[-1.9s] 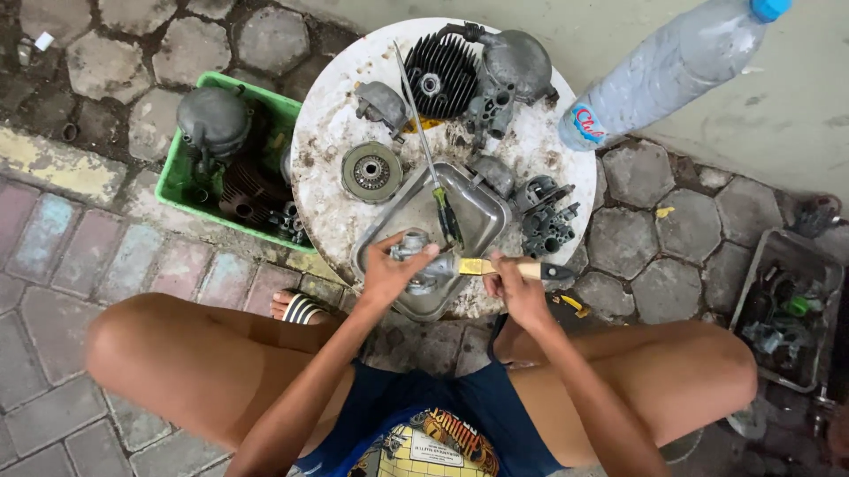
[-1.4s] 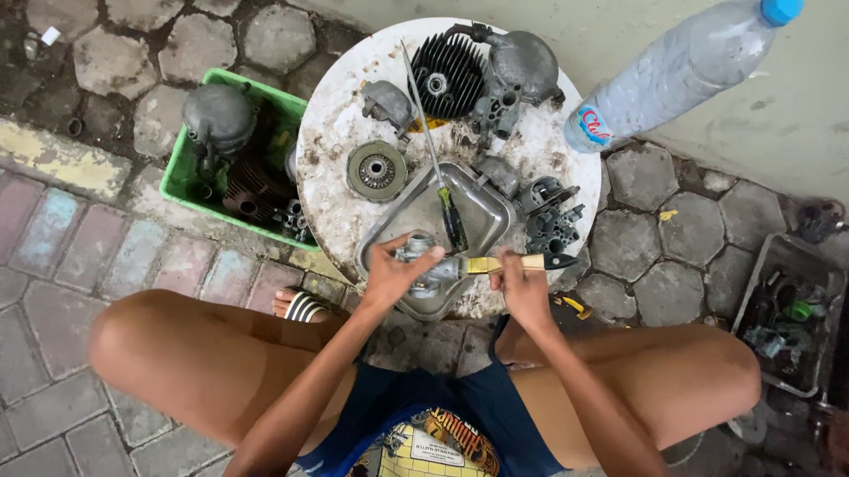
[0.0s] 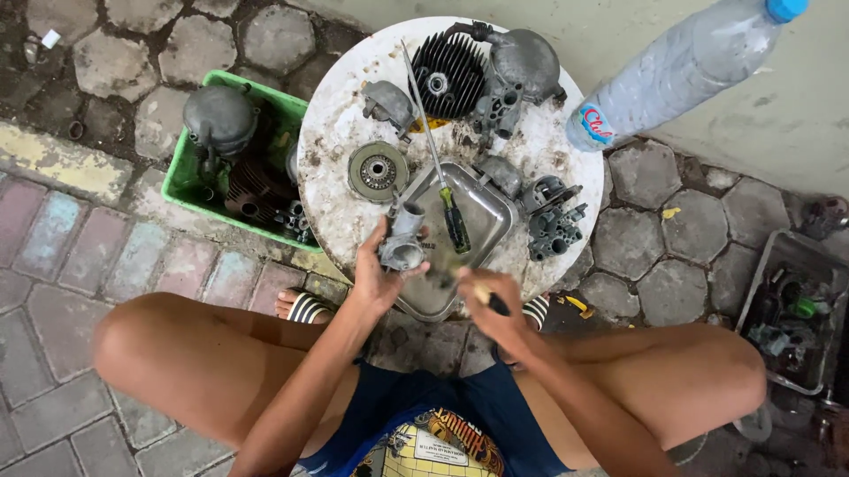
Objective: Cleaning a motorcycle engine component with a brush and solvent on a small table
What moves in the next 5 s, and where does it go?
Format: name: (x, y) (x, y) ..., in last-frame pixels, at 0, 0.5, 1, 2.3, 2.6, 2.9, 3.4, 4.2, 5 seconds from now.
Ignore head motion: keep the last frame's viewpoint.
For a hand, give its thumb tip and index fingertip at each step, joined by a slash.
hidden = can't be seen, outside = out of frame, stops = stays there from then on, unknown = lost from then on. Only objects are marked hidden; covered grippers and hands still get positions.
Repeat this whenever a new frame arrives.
silver carburetor body: (403, 240) (423, 262) (420, 260) (432, 257) (431, 256) (432, 260) (431, 264) (428, 251) (424, 236)
wooden paintbrush with black tip: (478, 289) (484, 276) (484, 273) (511, 265) (502, 275) (495, 284) (500, 277) (490, 280) (481, 285)
left hand: (379, 212)/(411, 221) (419, 229)/(432, 243) (414, 235)/(422, 243) (441, 252)/(436, 245) (433, 239)/(439, 229) (429, 231)/(449, 249) (419, 234)/(449, 263) (414, 230)/(426, 234) (390, 214)/(435, 219)
right hand: (465, 285)/(464, 306) (481, 262)/(473, 288) (485, 264)/(481, 298) (489, 256)/(487, 247) (483, 266)/(483, 255) (473, 276)/(473, 265) (479, 271)/(474, 258) (464, 276)/(460, 266) (462, 279)/(459, 272)

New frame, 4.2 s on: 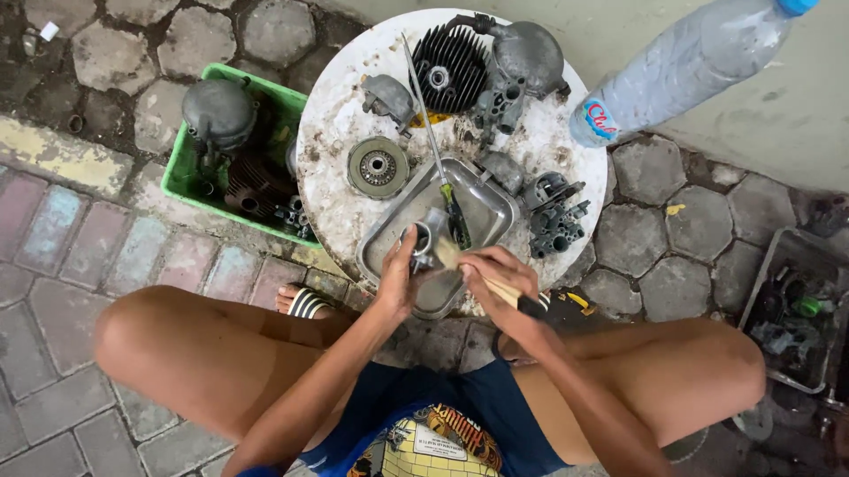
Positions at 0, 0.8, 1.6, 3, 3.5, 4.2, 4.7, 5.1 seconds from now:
silver carburetor body: (426, 248) (422, 233) (429, 242) (436, 266) stops
wooden paintbrush with black tip: (488, 278) (479, 283) (506, 260) (504, 274) (509, 269) (514, 263) (495, 274) (507, 266)
left hand: (412, 226)/(425, 231) (387, 211)/(434, 216) (393, 224)/(435, 226) (423, 232)/(441, 242) (430, 235)/(443, 239) (430, 235)/(441, 242) (416, 226)/(436, 233) (439, 227)/(436, 229)
right hand: (462, 274)/(458, 264) (460, 277)/(457, 271) (486, 247)/(483, 237) (477, 261)/(469, 252) (482, 262)/(479, 254) (496, 258)/(487, 252) (477, 265)/(470, 257) (489, 257)/(483, 247)

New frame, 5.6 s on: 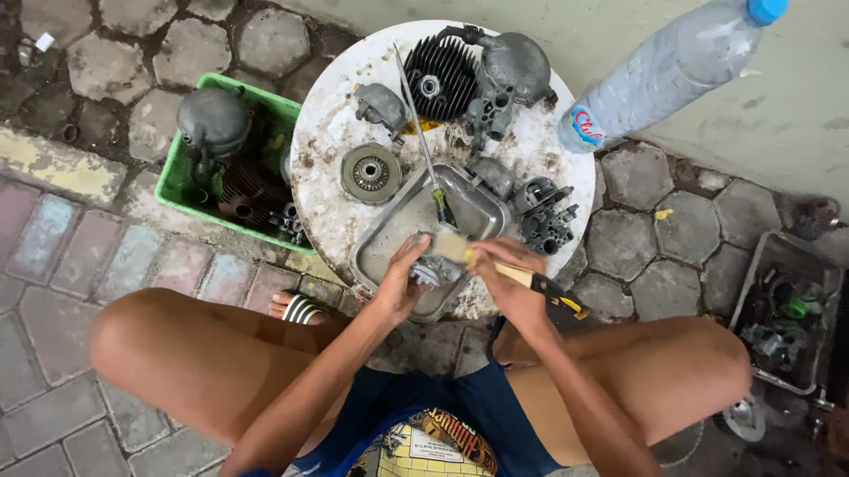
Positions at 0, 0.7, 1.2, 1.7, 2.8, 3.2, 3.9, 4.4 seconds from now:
silver carburetor body: (431, 265) (429, 256) (425, 255) (445, 274) (448, 271) (450, 276) (442, 273) (426, 259)
wooden paintbrush with black tip: (496, 266) (510, 263) (503, 273) (506, 262) (506, 257) (509, 258) (513, 255) (503, 258)
left hand: (430, 234)/(418, 237) (430, 245)/(425, 232) (446, 263)/(434, 240) (444, 292)/(442, 257) (434, 285)/(447, 269) (441, 289)/(454, 274) (434, 288)/(453, 271) (455, 267)/(424, 239)
right hand: (477, 258)/(473, 250) (488, 252)/(482, 246) (485, 254)/(477, 248) (486, 250)/(477, 246) (492, 246)/(486, 241) (493, 252)/(486, 247) (499, 243)/(490, 240) (483, 248)/(474, 244)

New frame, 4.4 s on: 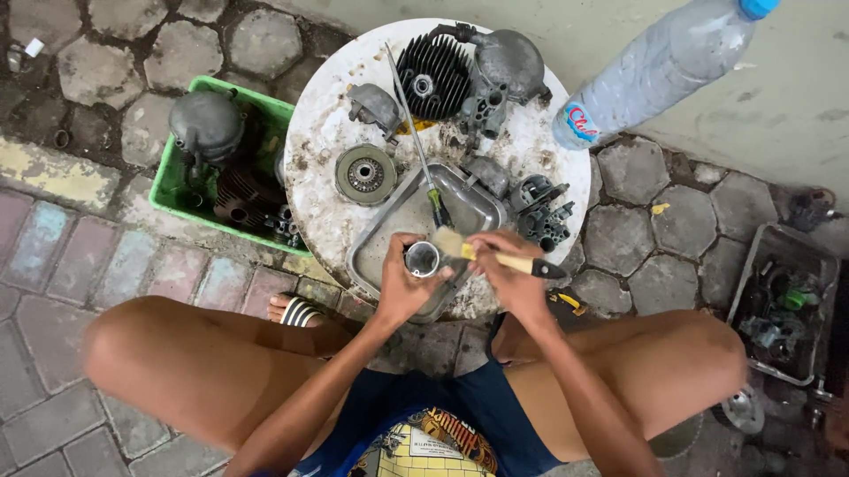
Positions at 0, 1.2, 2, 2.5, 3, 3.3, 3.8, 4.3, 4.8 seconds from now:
silver carburetor body: (423, 260) (427, 258) (407, 244) (402, 243) (418, 251) stops
wooden paintbrush with black tip: (500, 257) (499, 267) (486, 270) (489, 271) (501, 260) (491, 267) (493, 265) (496, 261) (501, 267)
left hand: (452, 267)/(420, 239) (420, 248)/(425, 248) (395, 237)/(403, 240) (376, 229)/(406, 239) (398, 224)/(414, 242) (397, 227)/(418, 239) (398, 222)/(418, 239) (394, 217)/(406, 231) (398, 226)/(419, 244)
right hand: (479, 248)/(471, 244) (475, 255)/(468, 252) (466, 261)/(459, 256) (465, 254)/(459, 247) stops

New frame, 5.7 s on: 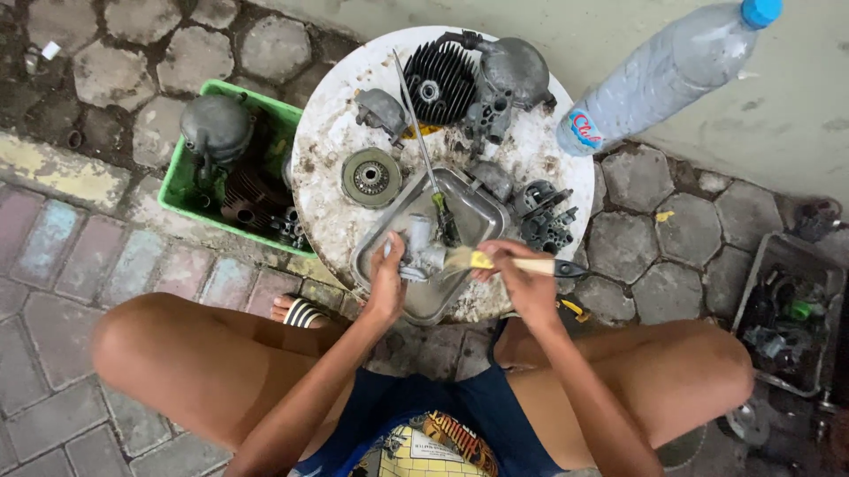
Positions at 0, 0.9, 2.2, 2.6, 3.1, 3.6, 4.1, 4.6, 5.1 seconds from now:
wooden paintbrush with black tip: (515, 264) (522, 257) (508, 264) (504, 269) (486, 284) (493, 282) (485, 287) (474, 293) (487, 293)
left hand: (401, 221)/(418, 230) (398, 231)/(424, 238) (395, 225)/(416, 240) (402, 238)/(416, 241) (403, 234)/(411, 241) (410, 243)/(418, 246) (403, 234)/(418, 240) (407, 244)/(422, 248) (424, 240)/(438, 255)
right hand: (494, 253)/(483, 248) (510, 242)/(497, 238) (491, 247)/(480, 244) (492, 252)/(480, 247) (468, 269)/(462, 265) (471, 270)/(470, 262) (462, 271)/(456, 264) (456, 274)/(450, 270) (461, 279)/(456, 269)

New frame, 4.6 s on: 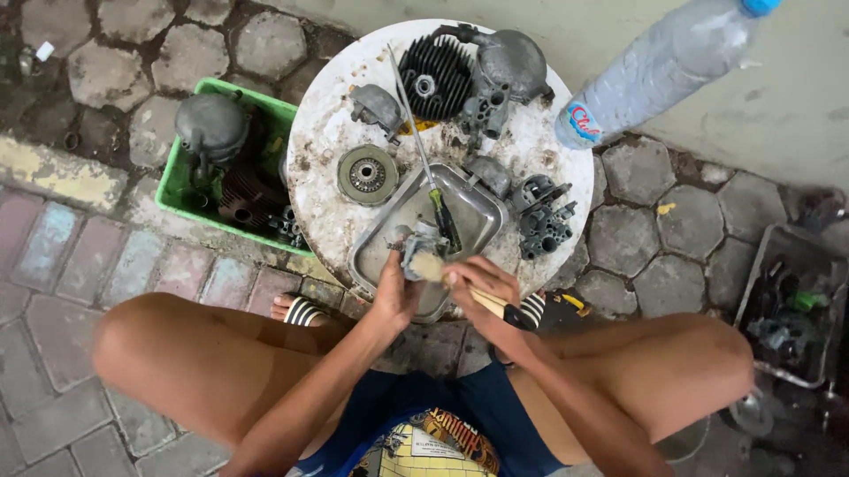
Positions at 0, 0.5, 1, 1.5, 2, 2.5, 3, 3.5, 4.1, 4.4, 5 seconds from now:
silver carburetor body: (422, 252) (429, 252) (427, 253) (421, 246) (373, 228) (372, 226) (411, 249) (418, 245) (432, 246) (432, 241) (401, 227)
wooden paintbrush with black tip: (471, 291) (484, 291) (483, 283) (478, 289) (447, 310) (457, 280) (452, 276) (464, 298) (529, 293) (515, 273) (470, 285)
left hand: (404, 242)/(420, 246) (420, 238)/(434, 253) (416, 233)/(426, 245) (408, 234)/(418, 244) (353, 216)/(372, 224) (348, 216)/(369, 224) (394, 235)/(409, 245) (404, 233)/(415, 228) (420, 229)/(426, 242) (429, 233)/(418, 235) (400, 216)/(370, 229)
right hand: (453, 272)/(446, 268) (458, 277)/(453, 267) (461, 263)/(450, 252) (451, 281)/(441, 274) (428, 300)/(422, 301) (439, 271)/(433, 271) (433, 281)/(429, 259) (457, 293)/(437, 280) (495, 277)/(491, 265) (498, 256)/(486, 248) (454, 287)/(446, 267)

